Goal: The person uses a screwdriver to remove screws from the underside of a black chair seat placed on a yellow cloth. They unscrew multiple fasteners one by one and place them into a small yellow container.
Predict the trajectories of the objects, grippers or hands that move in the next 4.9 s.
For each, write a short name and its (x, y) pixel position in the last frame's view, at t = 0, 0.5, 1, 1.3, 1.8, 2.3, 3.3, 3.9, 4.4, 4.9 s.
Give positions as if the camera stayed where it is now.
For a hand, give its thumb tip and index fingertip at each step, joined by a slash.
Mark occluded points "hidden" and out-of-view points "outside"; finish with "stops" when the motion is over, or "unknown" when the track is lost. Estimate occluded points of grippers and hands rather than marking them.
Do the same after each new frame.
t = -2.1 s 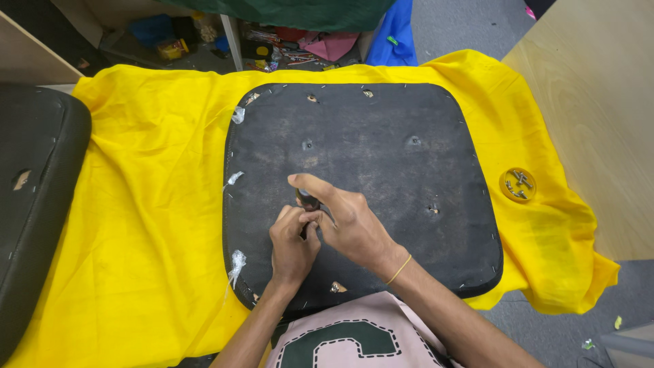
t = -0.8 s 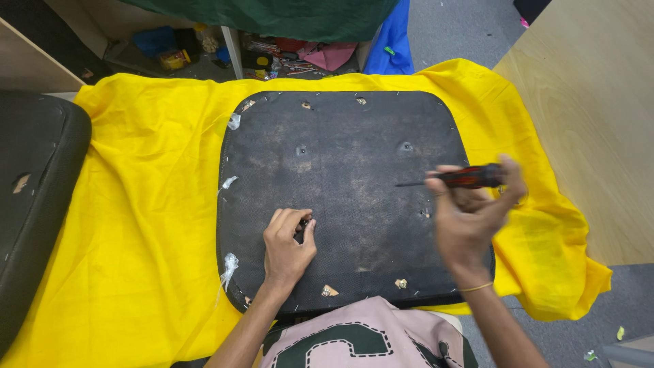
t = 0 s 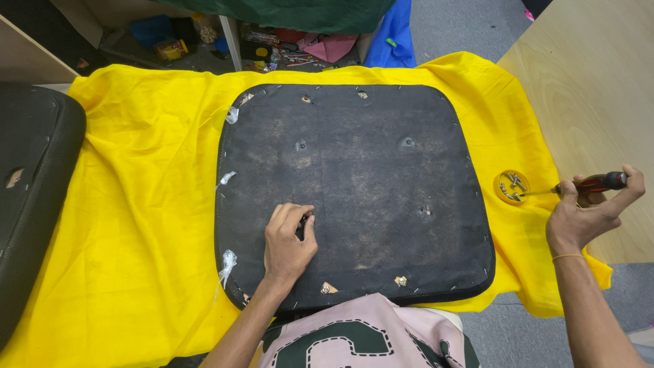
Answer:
red and black screwdriver: (585, 186) (599, 178) (544, 195) (521, 204) (512, 206) (508, 206) (496, 195) (483, 181) stops
small metal screw: hidden (520, 186) (461, 193) (439, 203) (433, 206) stops
left hand: (311, 218)/(313, 210) (310, 218)/(312, 209) (386, 207)/(385, 190) (437, 214)/(427, 182) (428, 208)/(432, 211) (435, 218)/(433, 203) (428, 211)/(431, 208) (424, 211)/(428, 207) (435, 217)/(428, 206) (426, 212)/(425, 214)
right hand: (568, 192)/(617, 175) (581, 185)/(635, 173) (526, 194)/(603, 188) (500, 201)/(566, 192) (489, 205)/(552, 189) (486, 207)/(546, 189) (475, 197)/(530, 173) (456, 185)/(515, 152) (450, 185)/(513, 151) (458, 190)/(512, 157)

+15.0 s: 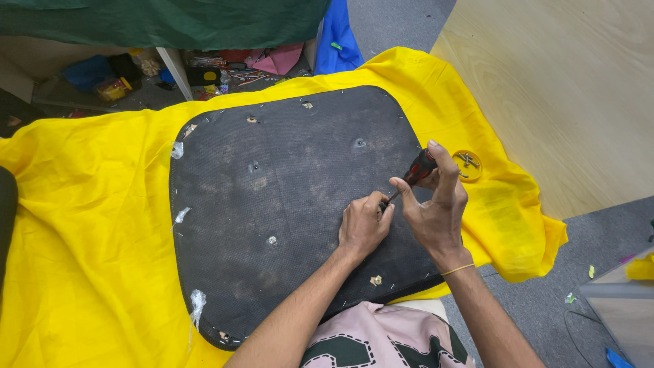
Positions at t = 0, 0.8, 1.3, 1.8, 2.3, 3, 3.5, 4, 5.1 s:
right hand: (394, 180)/(431, 146) (402, 184)/(433, 143) stops

